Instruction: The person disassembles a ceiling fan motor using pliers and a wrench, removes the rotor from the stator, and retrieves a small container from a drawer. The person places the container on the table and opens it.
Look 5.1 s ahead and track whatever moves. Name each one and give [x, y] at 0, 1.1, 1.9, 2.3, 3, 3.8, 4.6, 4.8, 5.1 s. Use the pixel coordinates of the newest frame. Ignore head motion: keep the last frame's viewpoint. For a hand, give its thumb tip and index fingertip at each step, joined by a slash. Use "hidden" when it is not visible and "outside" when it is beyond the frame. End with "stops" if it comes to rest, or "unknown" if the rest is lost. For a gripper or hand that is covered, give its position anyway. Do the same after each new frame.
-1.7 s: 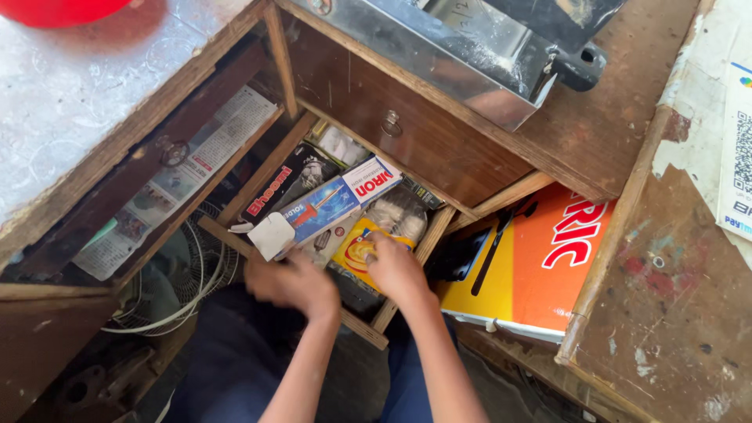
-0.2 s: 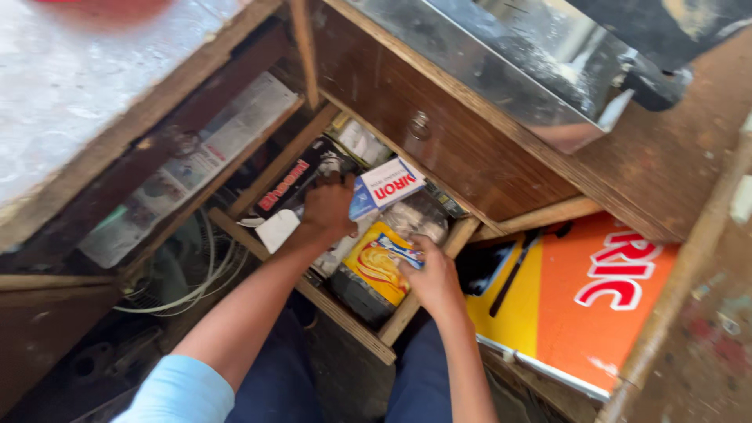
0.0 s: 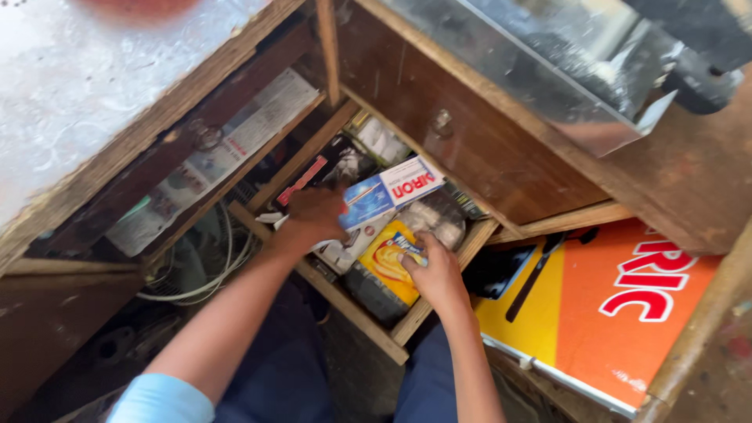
blue and white Siron box: [364, 202] [411, 259] [338, 212] [350, 207] [324, 257] [291, 250] [284, 256] [290, 261] [283, 256]
wooden drawer: [367, 229] [367, 229] [367, 229] [365, 243] [362, 283] [346, 279] stops
green and yellow box: hidden hidden [469, 215] [469, 215] [469, 215] [442, 214] [436, 224] [444, 229] [408, 232]
left hand: [347, 244]/[342, 187] [398, 294]/[379, 276] [351, 239]/[325, 215] [354, 245]/[324, 227] [331, 303]/[312, 309] [348, 260]/[348, 221] [346, 265]/[346, 226] [348, 276]/[347, 251] [348, 278]/[342, 254]
right hand: [399, 257]/[415, 235] [393, 254]/[425, 207] [396, 233]/[418, 213] [381, 289]/[389, 255] [365, 360]/[363, 303] [421, 266]/[445, 198] [445, 225]/[492, 236] [453, 219]/[485, 233] [425, 218]/[429, 220]

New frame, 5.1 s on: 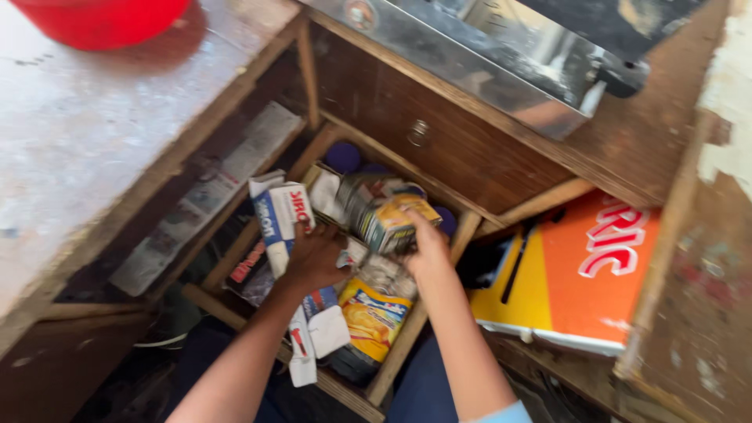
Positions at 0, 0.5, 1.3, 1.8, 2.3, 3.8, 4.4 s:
blue and white Siron box: [288, 250] [308, 256] [296, 261] stops
green and yellow box: [390, 215] [369, 285] [380, 316] stops
clear jar of white rings: hidden [416, 210] [409, 211] [416, 209] [369, 238] [384, 215] [380, 259]
purple lid with white tape: hidden [419, 196] [412, 200] [422, 202] [406, 236] [394, 157] [444, 215]
left hand: [344, 272]/[336, 252] [310, 198]/[329, 200] [353, 281]/[347, 274] [357, 272]/[345, 261] [320, 220]/[333, 228] [325, 201]/[386, 182] [300, 238]/[383, 206]
right hand: [404, 208]/[409, 211] [389, 265]/[393, 245] [400, 216]/[417, 218] [399, 209]/[431, 219] [404, 228]/[412, 222] [395, 156]/[377, 137] [496, 219]/[429, 166]

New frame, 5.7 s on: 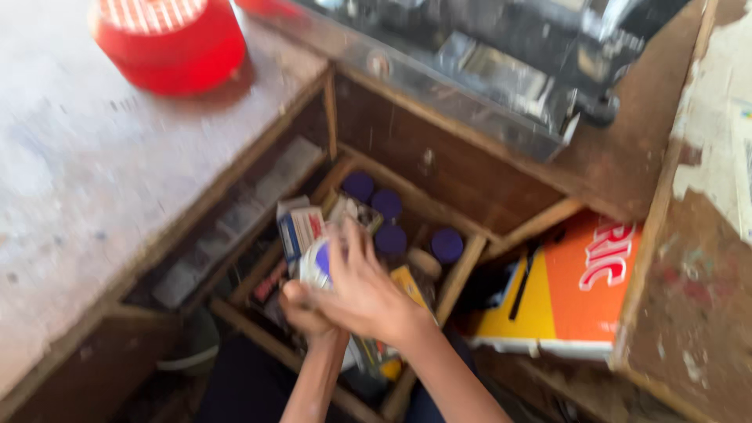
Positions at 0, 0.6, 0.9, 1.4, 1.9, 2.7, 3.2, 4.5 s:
clear jar of white rings: [311, 282] [318, 302] [313, 296] [327, 255] [366, 250] [417, 239] stops
purple lid with white tape: [322, 261] [337, 285] [331, 281] [359, 250] [396, 245] [419, 230] stops
clear jar with purple lid: [447, 246] [447, 246] [447, 246] [447, 246] [447, 246] [458, 258] [443, 262] [420, 215]
left hand: [284, 280]/[310, 256] [287, 301]/[308, 280] [286, 289]/[309, 268] [291, 247]/[318, 231] [336, 235]/[360, 235] [393, 246]/[396, 222] [407, 242]/[389, 206] [381, 186]/[400, 201]
right hand: [296, 293]/[329, 229] [314, 306]/[341, 263] [314, 285]/[345, 233] [337, 276]/[339, 211] [371, 264]/[396, 214] [431, 258]/[436, 227] [441, 270]/[448, 262] [448, 202]/[452, 201]

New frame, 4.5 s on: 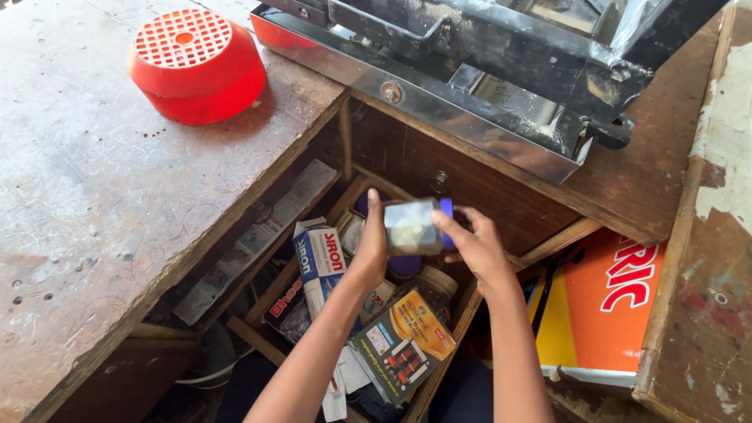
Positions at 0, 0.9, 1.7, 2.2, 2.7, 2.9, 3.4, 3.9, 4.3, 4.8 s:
clear jar with purple lid: [417, 227] [445, 270] [451, 260] stops
clear jar of small parts: [365, 207] [365, 207] [365, 207] [365, 207] [365, 207] [365, 207] [361, 207] [361, 188] [383, 212] [436, 234]
plain purple lid: [367, 201] [367, 201] [367, 201] [367, 201] [367, 201] [367, 201] [363, 202] [340, 184] [367, 181] [432, 197]
left hand: [376, 201]/[397, 213] [409, 241]/[382, 218] [400, 243]/[389, 221] [404, 232]/[389, 207] [394, 226]/[388, 196] [387, 229]/[385, 210] [364, 221]/[359, 198] [360, 195]/[338, 176] [369, 182]/[368, 176] [446, 205]/[443, 181]
right hand: [441, 215]/[447, 213] [430, 273]/[452, 254] [423, 275]/[423, 252] [403, 247]/[405, 232] [405, 220]/[396, 220] [392, 231]/[387, 229] [390, 261]/[389, 248] [387, 255]/[387, 241] [417, 218]/[402, 213] [469, 213]/[437, 212]

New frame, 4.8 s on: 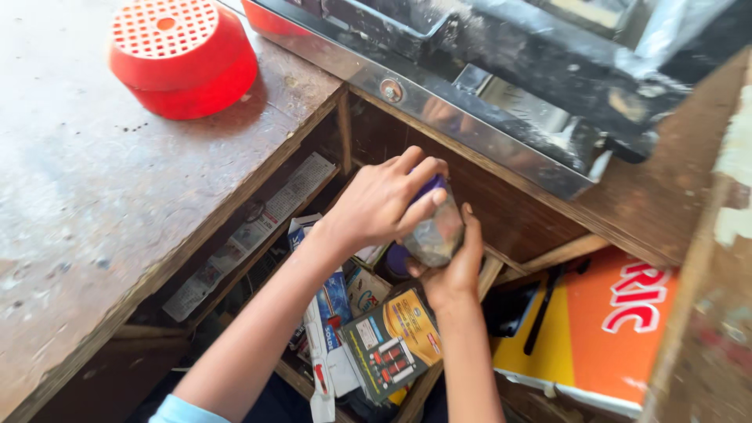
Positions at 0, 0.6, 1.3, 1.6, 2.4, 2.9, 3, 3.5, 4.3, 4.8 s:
clear jar of small parts: [432, 229] [427, 258] [455, 235] [468, 242] [457, 253] [514, 365] outside outside outside outside
plain purple lid: [430, 188] [442, 181] [464, 169] [483, 190] [449, 171] [499, 253] [586, 293] outside outside outside
left hand: [442, 198]/[441, 170] [462, 198]/[438, 185] [502, 218]/[450, 131] [496, 250]/[459, 116] [478, 241]/[453, 137] [545, 364]/[492, 216] [648, 395]/[557, 243] outside outside outside
right hand: [471, 207]/[435, 205] [476, 231]/[417, 232] [516, 240]/[452, 212] [525, 247]/[462, 209] [534, 266]/[455, 211] outside/[547, 315] outside/[615, 375] outside outside outside

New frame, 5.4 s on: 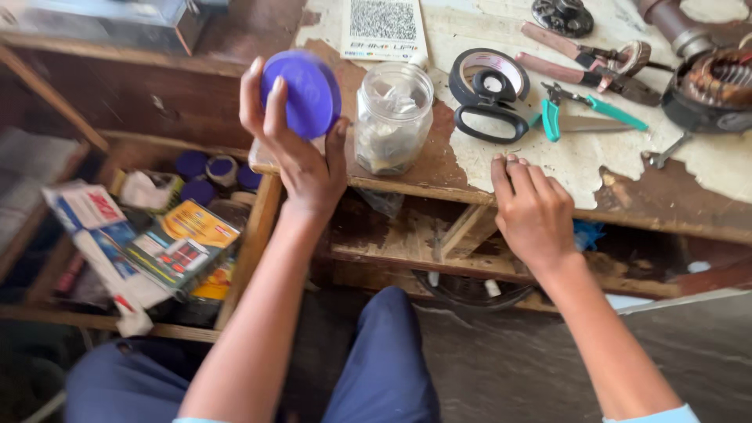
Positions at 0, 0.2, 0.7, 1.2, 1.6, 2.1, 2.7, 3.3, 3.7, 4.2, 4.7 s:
plain purple lid: [300, 94] [275, 109] [267, 102] [379, 106] [655, 125] [635, 130] [650, 127] [665, 128] [652, 140] [650, 135] [654, 132]
left hand: [334, 117]/[268, 84] [320, 125]/[251, 94] [312, 128]/[238, 101] [491, 89]/[451, 36] [665, 154]/[666, 107] [639, 161]/[645, 109] [654, 161]/[661, 110] [675, 159]/[677, 111] [669, 160]/[663, 114] [663, 168]/[661, 117] [662, 164]/[672, 114]
right hand: [507, 191]/[491, 158] [504, 192]/[493, 162] [514, 185]/[503, 161] [610, 234]/[634, 167] [709, 239]/[712, 176] [704, 221]/[699, 180] [703, 226]/[697, 189] outside outside outside outside

